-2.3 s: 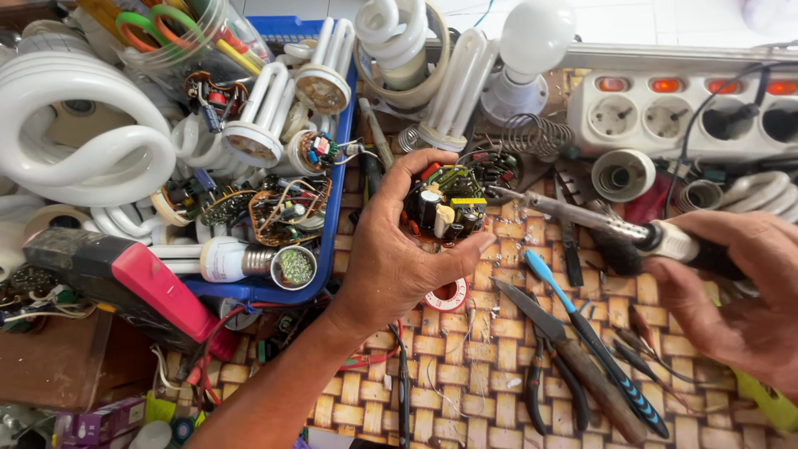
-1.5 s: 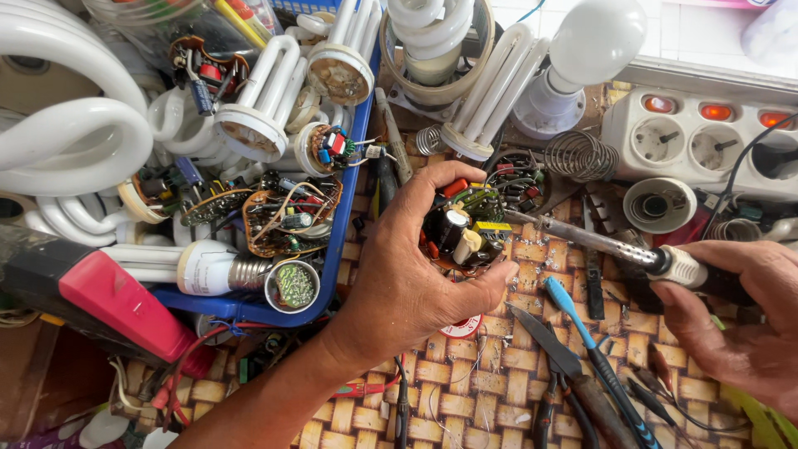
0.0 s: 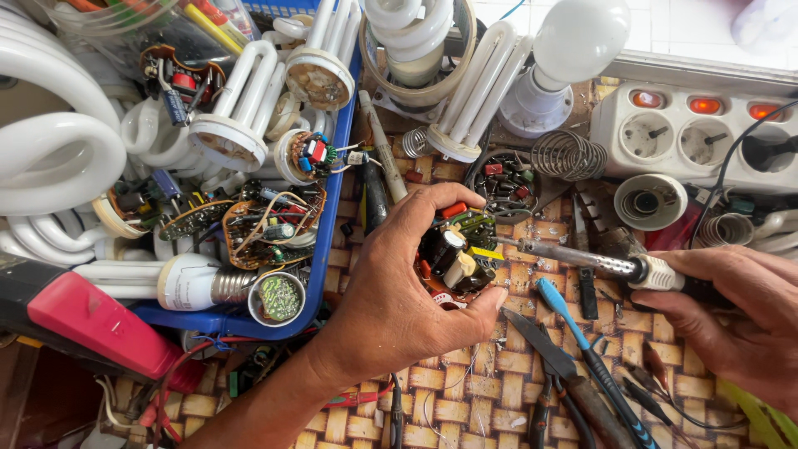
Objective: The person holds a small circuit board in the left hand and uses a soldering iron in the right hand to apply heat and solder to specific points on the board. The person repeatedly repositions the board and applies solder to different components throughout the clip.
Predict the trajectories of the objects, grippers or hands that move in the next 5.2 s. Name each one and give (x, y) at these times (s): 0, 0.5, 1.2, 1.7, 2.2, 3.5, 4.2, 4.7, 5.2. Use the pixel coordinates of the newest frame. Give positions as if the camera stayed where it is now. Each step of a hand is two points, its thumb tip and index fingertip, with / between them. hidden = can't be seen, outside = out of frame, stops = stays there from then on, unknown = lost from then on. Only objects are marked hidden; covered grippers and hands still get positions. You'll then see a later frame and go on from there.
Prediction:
small round circuit board: (458, 253) (461, 256) (462, 258) (464, 263) stops
soldering iron: (648, 272) (647, 275) (644, 279) (639, 283) stops
left hand: (495, 294)/(478, 202) (495, 298)/(485, 208) (495, 300)/(486, 212) (500, 302)/(485, 213) (498, 302)/(489, 216) (500, 306)/(488, 218) (501, 306)/(487, 219) (499, 308)/(491, 224) (496, 313)/(490, 226)
right hand: (643, 302)/(655, 261) (640, 309)/(651, 263) (639, 307)/(654, 266) (637, 310)/(659, 274) (637, 310)/(658, 277) (634, 312)/(653, 277) (628, 312)/(650, 280) (629, 308)/(650, 278) (625, 308)/(657, 277)

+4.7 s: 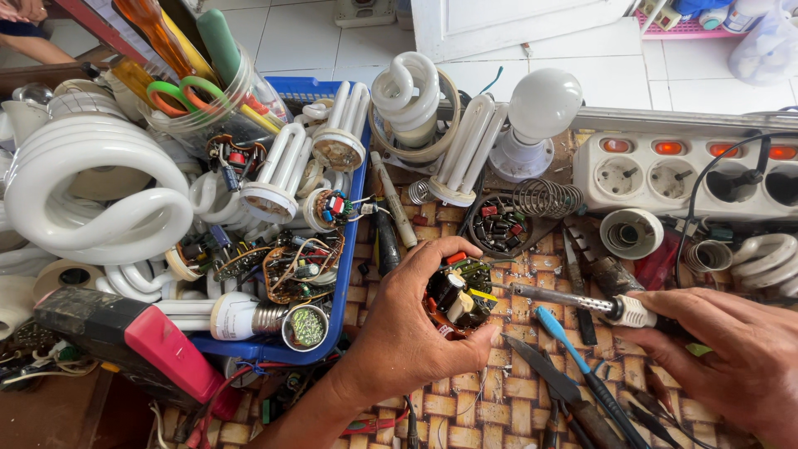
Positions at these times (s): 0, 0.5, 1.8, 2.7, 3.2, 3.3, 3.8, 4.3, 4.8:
small round circuit board: (460, 294) (459, 295) (460, 295) (462, 295) (461, 294) (462, 295) (462, 294) (460, 287) (455, 273)
left hand: (492, 328)/(480, 256) (490, 334)/(481, 258) (490, 330)/(481, 255) (495, 332)/(483, 254) (493, 332)/(482, 254) (493, 332)/(482, 254) (510, 330)/(476, 254) (502, 327)/(471, 236) (483, 310)/(465, 233)

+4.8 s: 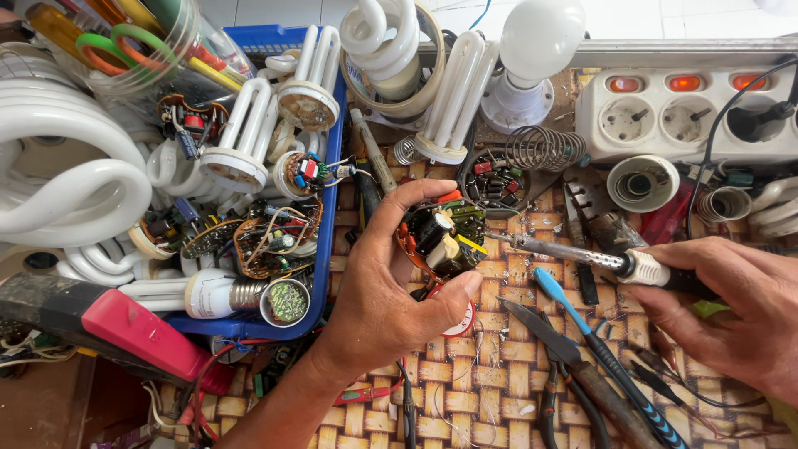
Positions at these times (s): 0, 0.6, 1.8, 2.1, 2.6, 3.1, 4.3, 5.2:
left hand: (474, 277)/(453, 193) (476, 284)/(458, 203) (476, 287)/(462, 208) (476, 286)/(464, 205) stops

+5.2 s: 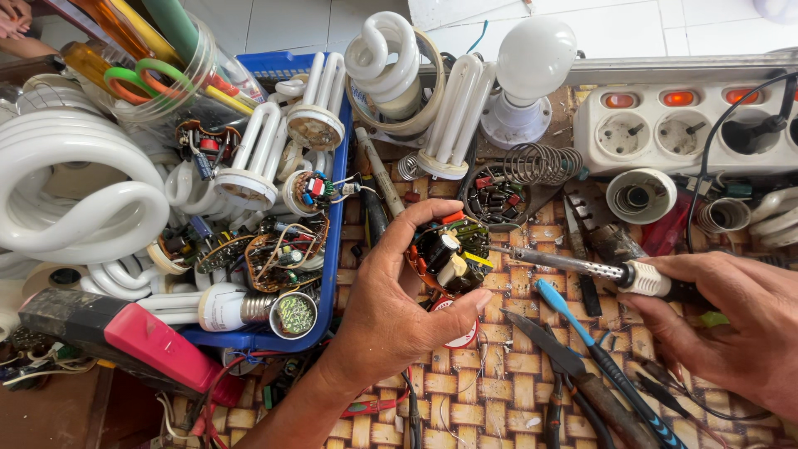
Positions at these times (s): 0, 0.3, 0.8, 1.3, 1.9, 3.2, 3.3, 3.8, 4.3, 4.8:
right hand: (627, 301)/(654, 271) (622, 302)/(645, 267) (624, 305)/(646, 270) (627, 308)/(648, 264) (621, 305)/(647, 270) (634, 307)/(625, 252) (640, 308)/(617, 260) (641, 315)/(615, 263) (638, 310)/(616, 255) (624, 304)/(630, 249)

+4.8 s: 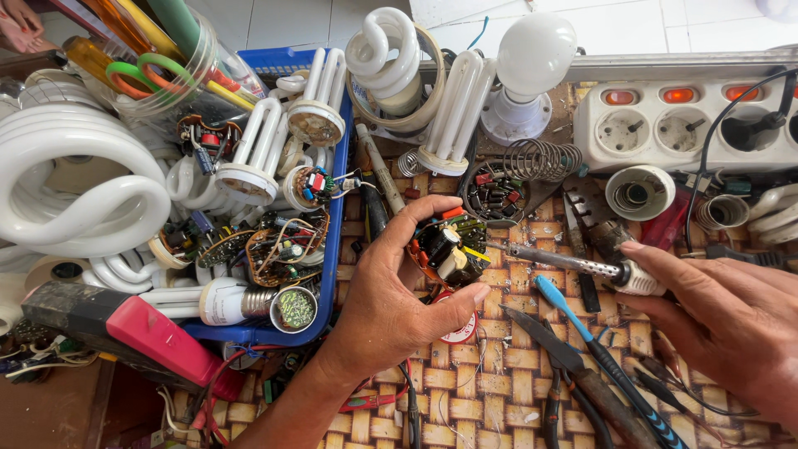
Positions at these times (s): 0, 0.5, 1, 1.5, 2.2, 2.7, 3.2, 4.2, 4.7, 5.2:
small round circuit board: (449, 249) (450, 251) (449, 250) (448, 253) (447, 253) (446, 253) (450, 253) (449, 252) (426, 241) (401, 300)
soldering iron: (633, 277) (633, 277) (633, 276) (628, 277) (629, 278) (628, 279) (633, 279) (634, 278) (641, 262) (593, 280)
left hand: (480, 287)/(459, 209) (482, 288)/(461, 209) (481, 288)/(459, 207) (478, 291)/(460, 210) (477, 291)/(458, 210) (478, 291)/(457, 211) (480, 292)/(458, 211) (483, 293)/(458, 211) (466, 280)/(427, 200) (435, 343)/(404, 260)
right hand: (623, 300)/(630, 245) (621, 301)/(630, 248) (624, 298)/(627, 248) (627, 301)/(625, 252) (626, 304)/(625, 251) (630, 303)/(628, 252) (627, 302)/(625, 251) (625, 300)/(634, 250) (633, 281)/(639, 242) (571, 350)/(549, 325)

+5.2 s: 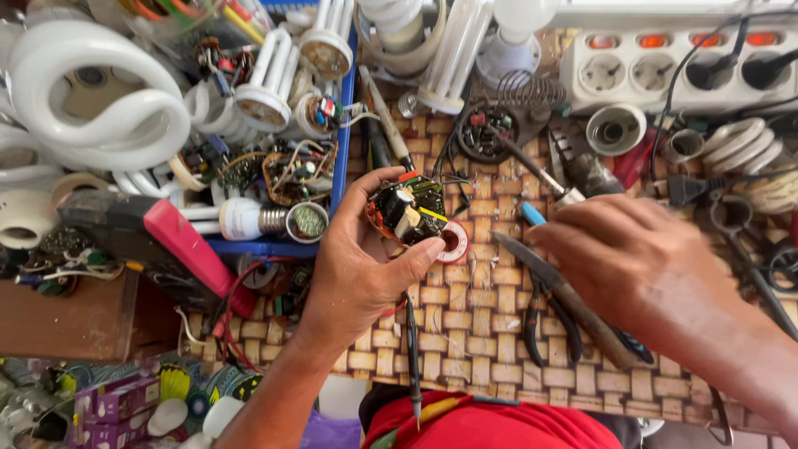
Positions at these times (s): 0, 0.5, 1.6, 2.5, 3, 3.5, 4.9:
small round circuit board: (408, 211) (393, 275) (401, 282) (410, 282) (413, 281) (414, 276) (424, 273)
thin black lead wires: (451, 168) (451, 168) (451, 168) (448, 216) (446, 217) (447, 217) (453, 216)
left hand: (437, 244)/(410, 178) (421, 310)/(390, 244) (430, 310)/(396, 250) (452, 304)/(396, 229) (456, 298)/(407, 242) (455, 292)/(401, 231) (453, 303)/(412, 240)
right hand: (551, 259)/(533, 237) (479, 296)/(506, 291) (485, 247)/(495, 248) (465, 302)/(462, 298) (461, 299)/(467, 309) (458, 295)/(464, 305) (462, 302)/(456, 301)

